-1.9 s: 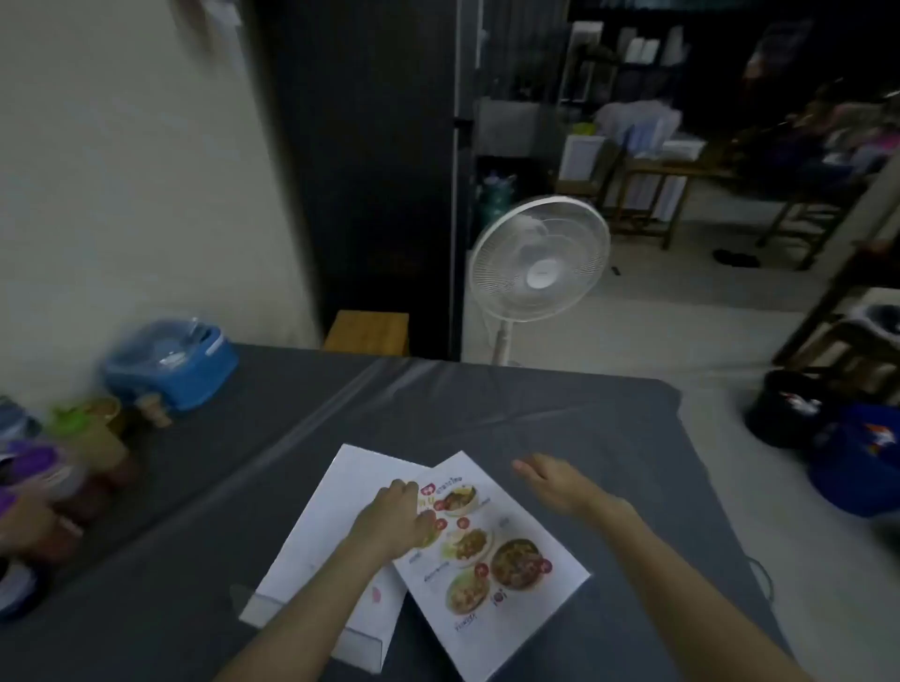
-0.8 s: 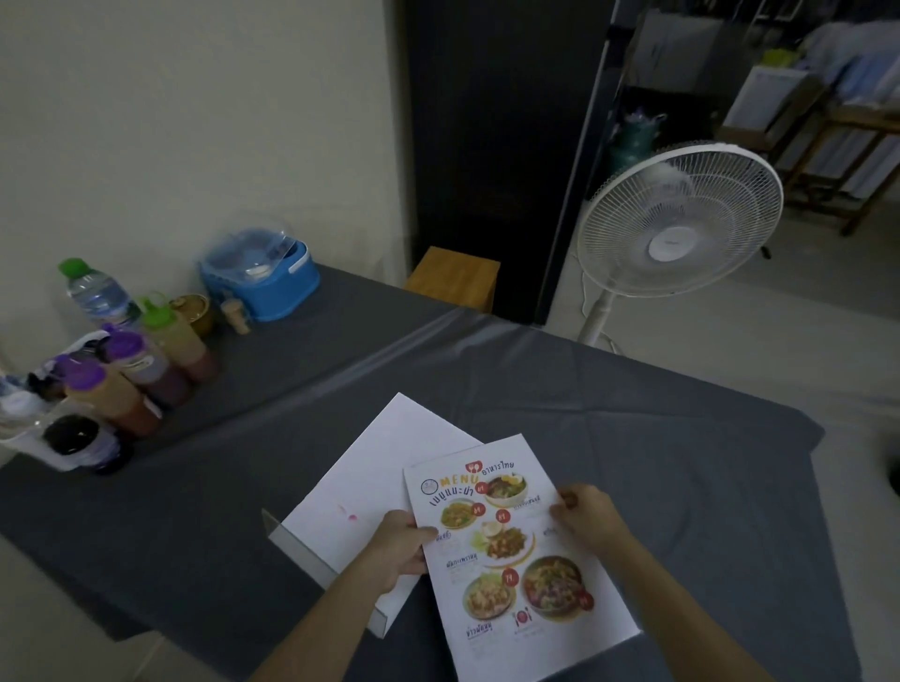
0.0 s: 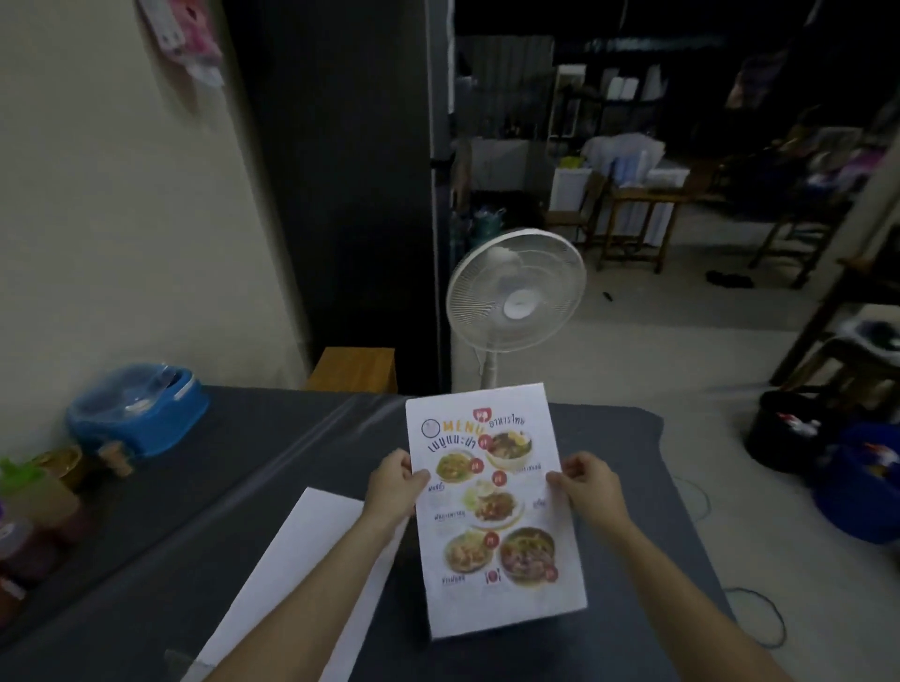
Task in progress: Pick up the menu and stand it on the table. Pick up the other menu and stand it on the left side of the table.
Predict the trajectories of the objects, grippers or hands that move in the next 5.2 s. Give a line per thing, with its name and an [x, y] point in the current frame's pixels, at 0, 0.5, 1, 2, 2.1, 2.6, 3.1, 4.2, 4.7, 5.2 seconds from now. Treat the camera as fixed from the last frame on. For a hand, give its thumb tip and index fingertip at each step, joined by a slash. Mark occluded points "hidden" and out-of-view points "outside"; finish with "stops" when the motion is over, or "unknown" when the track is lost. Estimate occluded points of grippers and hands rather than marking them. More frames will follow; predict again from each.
Thai food menu in acrylic stand: [494, 509] [532, 486] [507, 490] [515, 497] stops
Chinese food menu in acrylic stand: [288, 591] [288, 591] [288, 591] [288, 591] [288, 591] [288, 591] [288, 591] [309, 595] [268, 569] [282, 579]
left hand: [424, 473]/[417, 477] [472, 451]/[462, 456] [446, 463]/[438, 469] [400, 585]/[396, 551] [386, 592]/[383, 554] [256, 616]/[260, 566] [235, 595]/[237, 567] [273, 572]/[250, 568] [318, 507]/[330, 535] [291, 529]/[318, 523]
right hand: [551, 475]/[564, 477] [593, 475]/[606, 477] [568, 482]/[578, 482] [521, 621]/[548, 589] [505, 646]/[528, 590] [328, 634]/[394, 587] [309, 593]/[359, 581] [380, 561]/[380, 581] [339, 528]/[326, 533] [334, 516]/[320, 511]

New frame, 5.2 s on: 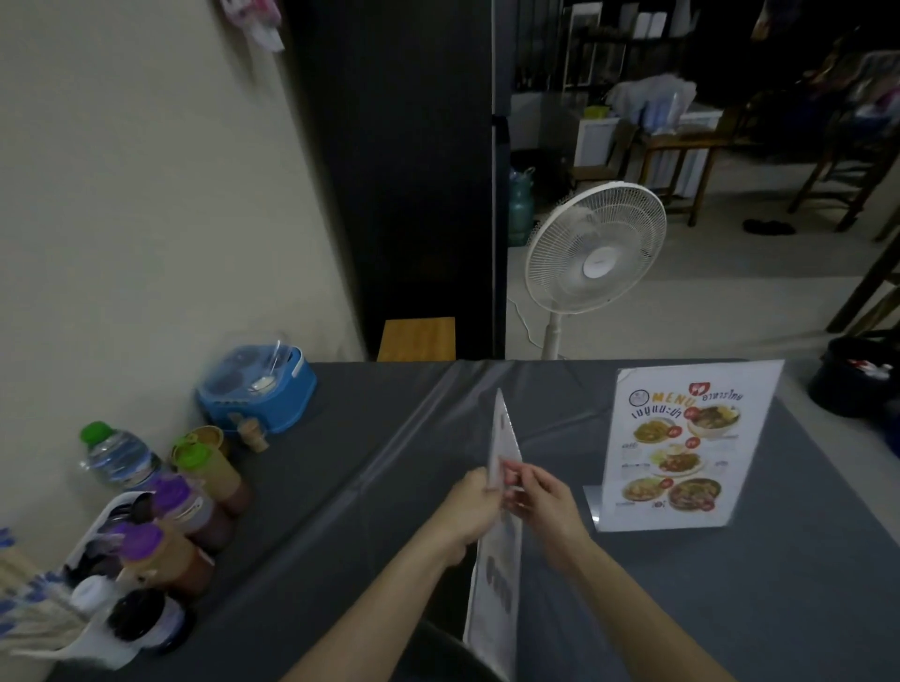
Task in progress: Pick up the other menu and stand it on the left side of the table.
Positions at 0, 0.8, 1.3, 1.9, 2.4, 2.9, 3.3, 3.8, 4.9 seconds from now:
Chinese food menu in acrylic stand: [498, 534] [499, 484] [496, 464] [508, 464] [484, 434] [398, 364] [363, 338] [353, 342] [348, 344]
left hand: [510, 488]/[526, 481] [443, 473]/[456, 463] [437, 448]/[448, 438] [452, 432]/[455, 423] [423, 406]/[426, 397] [339, 332]/[340, 323] [306, 310]/[310, 305] [298, 316]/[300, 314] [333, 370]/[335, 361]
right hand: [522, 475]/[503, 471] [555, 448]/[561, 442] [563, 441]/[559, 439] [571, 436]/[569, 437] [543, 399]/[542, 400] [448, 333]/[446, 336] [399, 308]/[398, 311] [383, 313]/[383, 315] [382, 359]/[392, 357]

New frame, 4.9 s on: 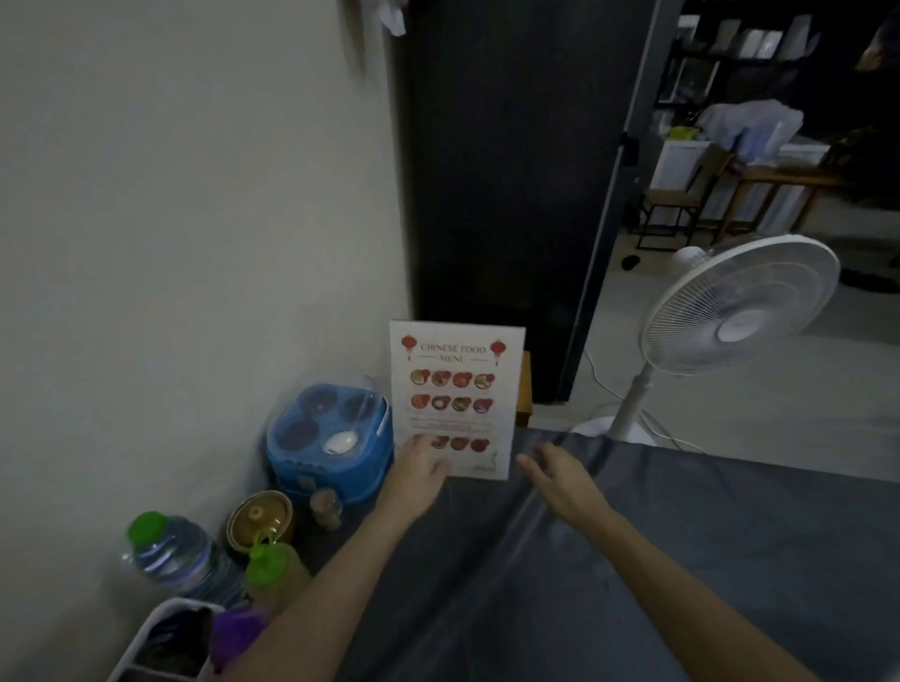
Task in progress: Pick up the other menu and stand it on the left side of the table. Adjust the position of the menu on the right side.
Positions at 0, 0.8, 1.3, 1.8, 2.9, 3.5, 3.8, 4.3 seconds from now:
left hand: [450, 458]/[450, 444] outside outside outside outside outside outside outside/[889, 449]
right hand: [520, 457]/[526, 448] outside outside outside outside outside outside outside

